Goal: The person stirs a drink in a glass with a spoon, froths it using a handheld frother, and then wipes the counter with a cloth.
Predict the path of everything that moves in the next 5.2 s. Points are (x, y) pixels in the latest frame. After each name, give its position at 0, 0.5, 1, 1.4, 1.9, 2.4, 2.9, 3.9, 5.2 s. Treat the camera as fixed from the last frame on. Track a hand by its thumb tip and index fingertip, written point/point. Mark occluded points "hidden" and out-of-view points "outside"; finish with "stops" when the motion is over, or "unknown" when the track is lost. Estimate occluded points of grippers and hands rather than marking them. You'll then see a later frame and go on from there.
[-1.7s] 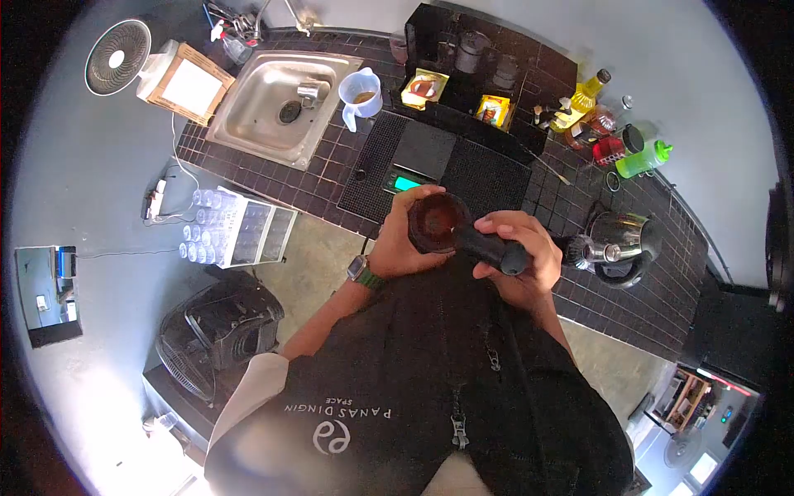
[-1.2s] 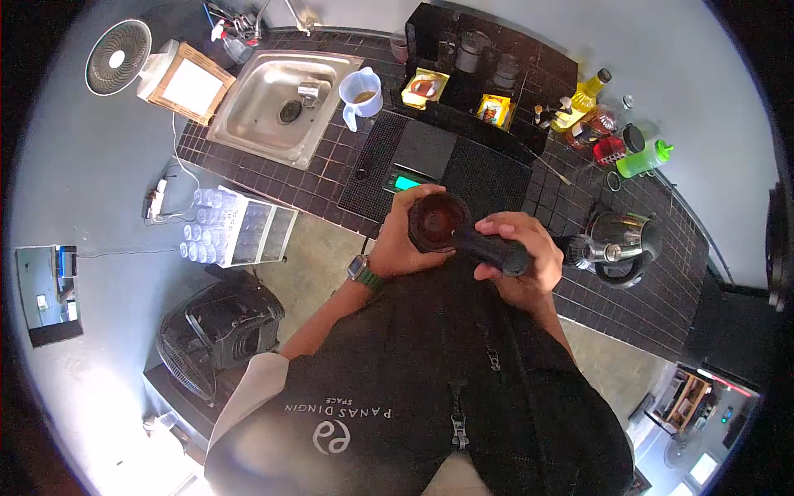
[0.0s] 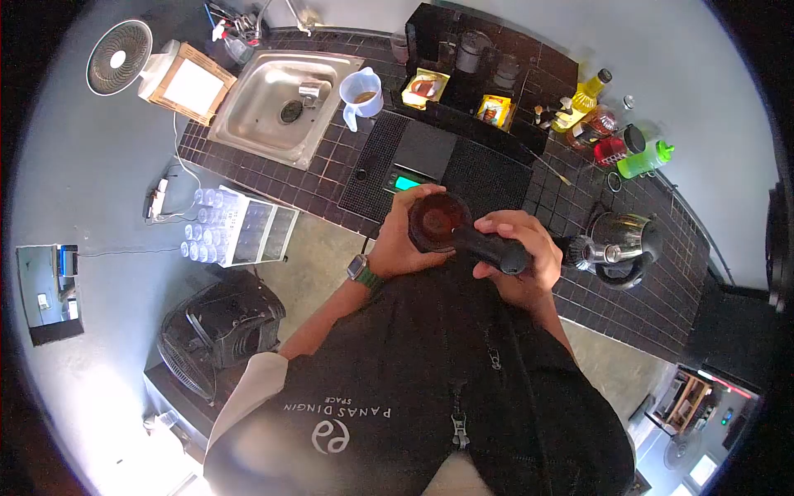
right hand: (463, 269)/(499, 224) (464, 268)/(500, 219) (462, 265)/(498, 222) (461, 267)/(500, 225) (462, 268)/(499, 226) (461, 270)/(499, 228) (467, 278)/(504, 226) (468, 275)/(508, 231) (473, 280)/(510, 236)

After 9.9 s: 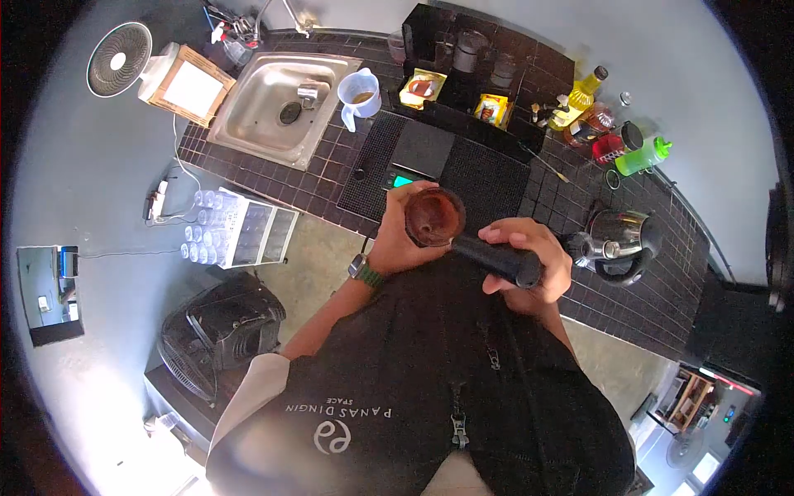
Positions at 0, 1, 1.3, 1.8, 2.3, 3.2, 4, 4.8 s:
clear glass of dark drink: (434, 217) (433, 218) (433, 219) (434, 219) (434, 225) (438, 229) (426, 230) (404, 223)
black handheld frother: (494, 258) (496, 263) (497, 263) (503, 260) (523, 262) (566, 222) (689, 278) (675, 274)
left hand: (449, 248)/(422, 185) (449, 250)/(421, 186) (449, 249)/(420, 187) (450, 251)/(422, 188) (449, 254)/(421, 193) (452, 258)/(426, 199) (439, 261)/(426, 198) (419, 251)/(394, 192)
right hand: (470, 286)/(509, 235) (474, 290)/(513, 239) (474, 293)/(514, 240) (488, 295)/(524, 239) (510, 298)/(555, 237) (614, 237)/(616, 205) (733, 324)/(746, 292) (743, 331)/(758, 284)

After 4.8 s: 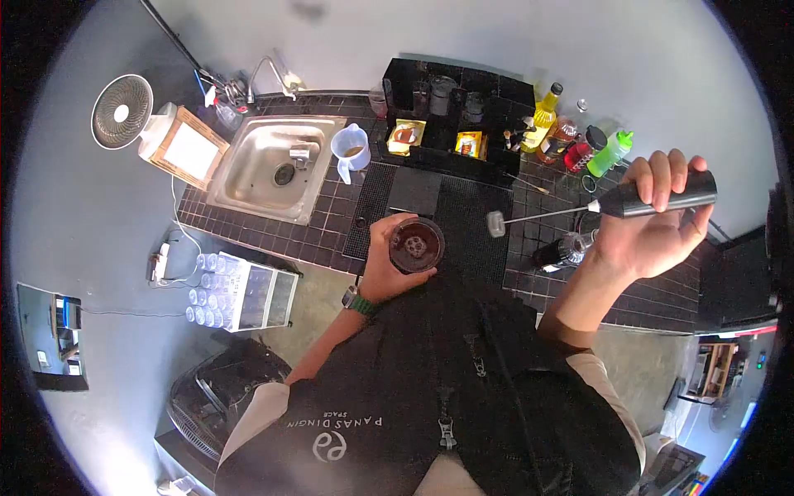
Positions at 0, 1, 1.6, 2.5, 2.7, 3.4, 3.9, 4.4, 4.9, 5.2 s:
clear glass of dark drink: (416, 244) (417, 241) (419, 241) (424, 239) (428, 240) (428, 225) (429, 217) (427, 217) (425, 224) (425, 227)
black handheld frother: (639, 200) (559, 159) (525, 169) (623, 172) (643, 153) (626, 149) (625, 149) (624, 155) stops
left hand: (431, 269)/(403, 217) (435, 266)/(403, 215) (437, 267)/(407, 215) (442, 264)/(411, 214) (446, 266)/(415, 214) (448, 247)/(412, 201) (450, 240)/(414, 194) (447, 239)/(412, 194) (445, 245)/(411, 200) (448, 250)/(411, 203)
right hand: (714, 214)/(704, 170) (628, 157)/(613, 101) (577, 161)/(564, 127) (671, 178)/(660, 137) (664, 140)/(662, 123) (626, 141)/(637, 140) (627, 141)/(639, 140) (624, 148)/(634, 145) (640, 134)/(652, 127) (651, 152)/(650, 140)

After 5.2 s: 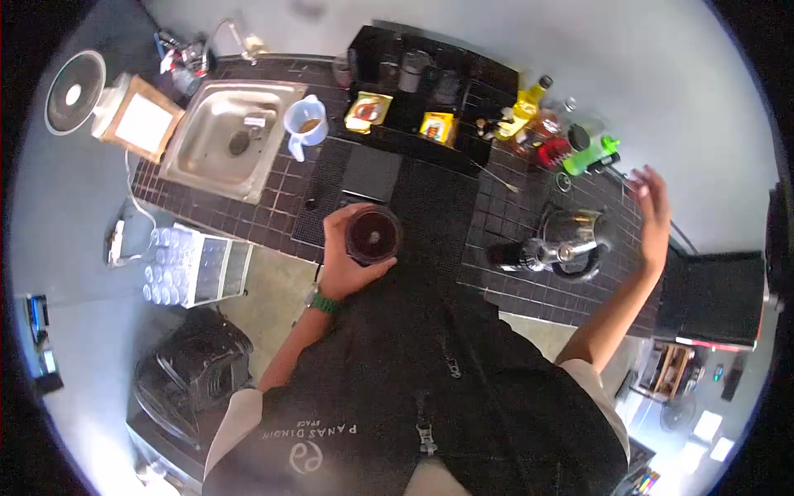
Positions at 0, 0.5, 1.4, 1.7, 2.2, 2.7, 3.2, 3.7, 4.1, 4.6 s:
clear glass of dark drink: (372, 236) (391, 237) (382, 219) (376, 214) (378, 221) (399, 233) (405, 232) (407, 230) (420, 226) (460, 253)
dark syrup bottle with clear neck: (524, 255) (526, 253) (545, 152) (519, 143) stops
left hand: (396, 263)/(358, 208) (409, 264)/(377, 208) (402, 243)/(367, 193) (399, 237)/(360, 189) (398, 246)/(361, 195) (414, 268)/(386, 195) (356, 258)/(331, 202) (298, 258)/(287, 243) (304, 227)/(299, 206) (443, 301)/(461, 219)
right hand: (644, 185)/(644, 169) (537, 259)/(549, 241) (555, 135)/(568, 141) (529, 122)/(544, 127) (540, 149)/(559, 147) (391, 267)/(409, 198) (383, 269)/(422, 197) (381, 264)/(419, 202) (385, 256)/(438, 204) (425, 281)/(478, 232)

